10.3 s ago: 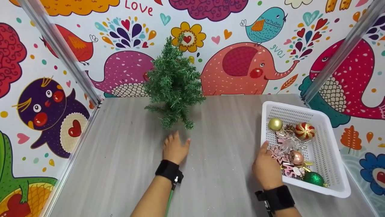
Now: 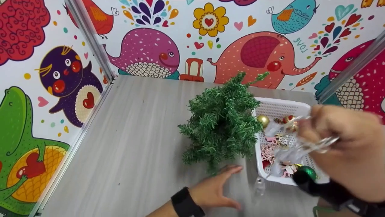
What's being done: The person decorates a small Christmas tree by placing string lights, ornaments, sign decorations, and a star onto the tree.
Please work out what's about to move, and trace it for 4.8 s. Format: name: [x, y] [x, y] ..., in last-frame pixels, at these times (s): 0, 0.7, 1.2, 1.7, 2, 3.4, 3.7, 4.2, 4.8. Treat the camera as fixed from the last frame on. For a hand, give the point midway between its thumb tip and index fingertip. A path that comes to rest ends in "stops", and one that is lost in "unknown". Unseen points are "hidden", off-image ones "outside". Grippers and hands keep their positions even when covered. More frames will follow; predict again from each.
clear string lights: [295, 148] [266, 167] [257, 175] [229, 178] [228, 178] [238, 189] [244, 186] [238, 179] [241, 177]
left hand: [241, 189] [216, 194] [167, 184] [136, 175] [125, 172] [135, 171] [136, 169] [130, 167] [167, 175]
right hand: [313, 138] [279, 160] [267, 173] [277, 184] [290, 189] [342, 201] [348, 203] [344, 198] [286, 194]

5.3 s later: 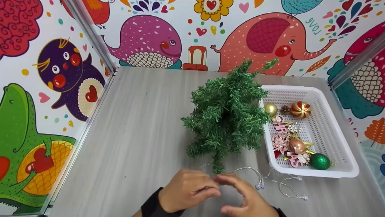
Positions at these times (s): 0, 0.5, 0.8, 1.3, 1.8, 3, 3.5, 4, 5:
clear string lights: [253, 172] [253, 172] [245, 171] [230, 175] [234, 173] [250, 170] [251, 168] [259, 168] [269, 184]
left hand: [217, 195] [218, 183] [207, 169] [183, 133] [186, 132] unknown
right hand: [219, 194] [224, 199] [239, 184] [226, 178] [232, 171] [252, 158] [259, 161] [277, 138] [263, 163]

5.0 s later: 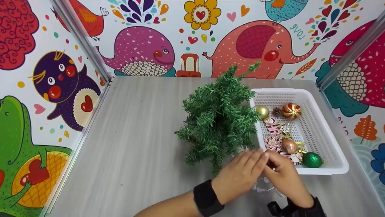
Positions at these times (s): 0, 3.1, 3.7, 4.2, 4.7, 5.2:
clear string lights: [263, 184] [260, 156] [254, 152] [258, 129] [257, 112] [247, 171]
left hand: [261, 165] [223, 168] [220, 168] [221, 158] [218, 162] [166, 90]
right hand: [257, 164] [316, 113] [306, 87] [294, 79] [276, 64] [249, 68]

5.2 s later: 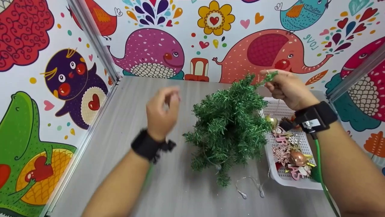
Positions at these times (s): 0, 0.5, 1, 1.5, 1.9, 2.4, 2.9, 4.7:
clear string lights: [256, 182] [250, 178] [231, 85] [235, 86] [253, 96] [263, 97] [271, 90] [211, 94]
left hand: [179, 95] [215, 73] [230, 90] [223, 91] [219, 93] [211, 92] [204, 93] [176, 81]
right hand: [263, 77] [241, 84] [231, 91] unknown

